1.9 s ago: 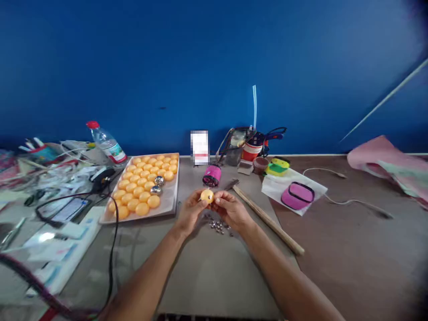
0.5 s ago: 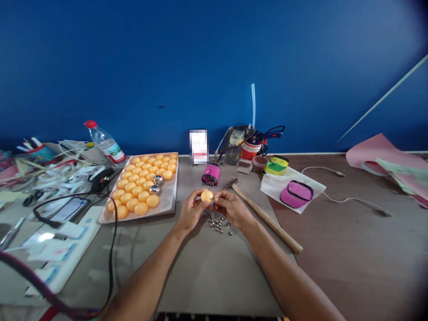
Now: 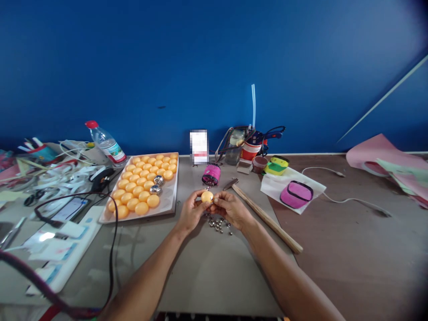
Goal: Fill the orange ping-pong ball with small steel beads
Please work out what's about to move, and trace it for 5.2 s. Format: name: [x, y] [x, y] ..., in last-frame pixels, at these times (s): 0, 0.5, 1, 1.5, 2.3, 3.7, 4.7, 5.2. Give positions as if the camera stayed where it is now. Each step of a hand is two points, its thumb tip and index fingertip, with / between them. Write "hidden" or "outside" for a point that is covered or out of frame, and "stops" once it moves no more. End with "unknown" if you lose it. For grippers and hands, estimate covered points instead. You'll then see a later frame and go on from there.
small steel bead: hidden hidden hidden [211, 206] [213, 196] stops
left hand: [211, 202]/[207, 193] [210, 201]/[209, 193] [204, 197]/[205, 189] [202, 195]/[203, 188] [199, 194]/[207, 192] [209, 203]/[207, 189] stops
right hand: [213, 199]/[216, 200] [215, 197]/[218, 199] [210, 217]/[205, 215] [215, 208]/[211, 208] [218, 198]/[219, 195] [216, 198]/[218, 199] [215, 200]/[216, 200] [213, 200]/[215, 200]

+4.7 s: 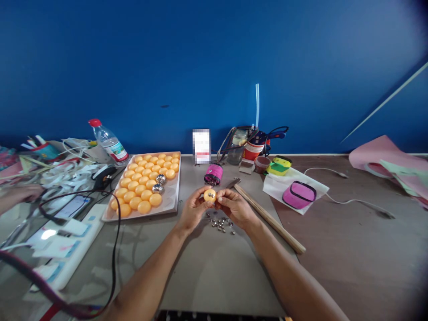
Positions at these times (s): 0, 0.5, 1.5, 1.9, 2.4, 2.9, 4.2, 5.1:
small steel bead: hidden hidden hidden hidden hidden [217, 208] [214, 196] [214, 197]
left hand: [213, 202]/[210, 189] [213, 203]/[210, 190] [212, 199]/[209, 188] [209, 197]/[206, 187] [206, 196]/[204, 186] [206, 196]/[205, 187] [209, 200]/[207, 188] [210, 201]/[208, 189]
right hand: [218, 199]/[219, 199] [216, 199]/[217, 199] [218, 196]/[219, 196] [218, 212]/[213, 211] [220, 202]/[216, 204] [221, 209]/[218, 211] [215, 200]/[217, 199] [216, 199]/[217, 199]

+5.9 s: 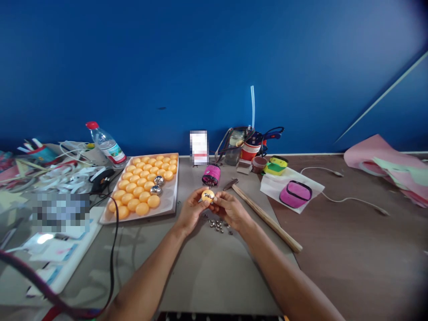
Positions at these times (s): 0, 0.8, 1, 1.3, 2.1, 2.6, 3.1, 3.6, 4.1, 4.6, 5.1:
left hand: [209, 202]/[207, 190] [202, 196]/[203, 186] [200, 195]/[202, 185] [199, 195]/[201, 184] [206, 198]/[204, 188] [209, 201]/[205, 190] [210, 202]/[205, 190] [211, 202]/[206, 191] [211, 203]/[207, 191] [212, 201]/[208, 190] [205, 196]/[202, 187]
right hand: [213, 198]/[217, 200] [210, 213]/[208, 216] [209, 218]/[206, 216] [211, 215]/[208, 218] [217, 197]/[217, 195] [214, 199]/[216, 199] [214, 199]/[216, 199] [214, 199]/[215, 200] [213, 200]/[215, 201] [216, 197]/[218, 198] [204, 222]/[201, 217]

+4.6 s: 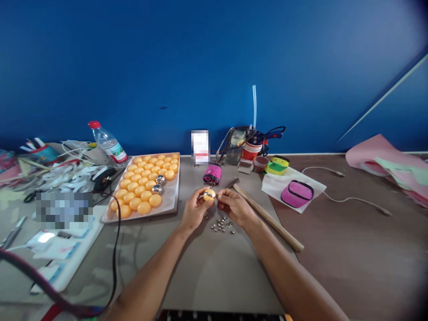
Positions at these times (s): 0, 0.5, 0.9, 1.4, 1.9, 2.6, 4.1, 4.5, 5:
orange ping-pong ball: [209, 195] [204, 191] [204, 191] [199, 191] stops
wooden-handled hammer: [265, 214] [265, 214] [265, 214] [265, 215] [258, 204] [239, 211] [232, 213] [234, 214] [245, 205]
left hand: [213, 200]/[210, 190] [206, 195]/[204, 186] [207, 196]/[204, 187] [205, 194]/[200, 184] [205, 195]/[201, 188] [204, 193]/[200, 188] [194, 187]/[197, 189] [201, 192]/[199, 190] [200, 190]/[199, 188]
right hand: [217, 196]/[219, 197] [205, 221]/[202, 217] [210, 213]/[205, 216] [243, 193]/[243, 190] [241, 186]/[237, 193] [224, 192]/[220, 196] [220, 196]/[212, 193] [221, 194]/[214, 193] [231, 188]/[226, 187]

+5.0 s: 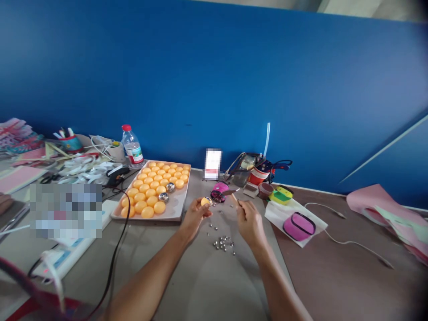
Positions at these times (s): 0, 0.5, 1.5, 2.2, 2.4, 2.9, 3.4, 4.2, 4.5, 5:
orange ping-pong ball: [206, 203] [204, 204] [203, 205] [204, 204] [204, 204] [203, 207] [202, 205] [211, 206] [213, 207] [217, 211]
wooden-handled hammer: [253, 225] [265, 236] stops
left hand: [209, 204]/[207, 202] [209, 206]/[204, 199] [209, 204]/[204, 201] [210, 204]/[204, 200] [206, 201]/[203, 199] [205, 203]/[202, 201] [205, 202]/[203, 200] [211, 208]/[211, 199] [214, 212]/[213, 201] [219, 218]/[215, 205]
right hand: [239, 207]/[233, 206] [249, 210]/[246, 208] [219, 227]/[213, 227] [224, 219]/[220, 219] [222, 217]/[220, 216] [221, 218]/[218, 219] [222, 213]/[219, 213] [228, 210]/[227, 208] [226, 214]/[226, 214] [228, 214]/[226, 214]

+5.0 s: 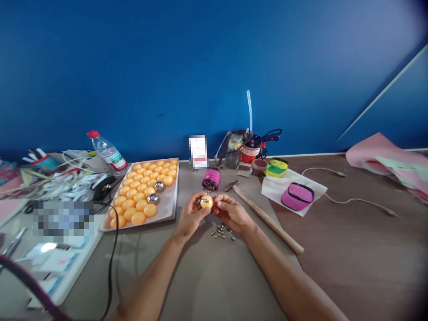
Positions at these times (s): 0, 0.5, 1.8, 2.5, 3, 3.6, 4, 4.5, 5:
orange ping-pong ball: [207, 202] [207, 203] [206, 204] [207, 205] [199, 196] [199, 197] [200, 197] [201, 198] [202, 201]
left hand: [210, 209]/[205, 196] [212, 211]/[207, 197] [210, 210]/[207, 198] [210, 211]/[209, 200] [203, 201]/[198, 192] [203, 201]/[198, 192] [203, 201]/[199, 192] [205, 202]/[202, 191] [208, 203]/[204, 195]
right hand: [218, 203]/[217, 203] [218, 205]/[217, 203] [215, 205]/[215, 205] [212, 205]/[217, 205] [211, 218]/[205, 216] [211, 215]/[205, 217] [208, 221]/[204, 224] [216, 203]/[212, 203] [215, 203]/[217, 200]

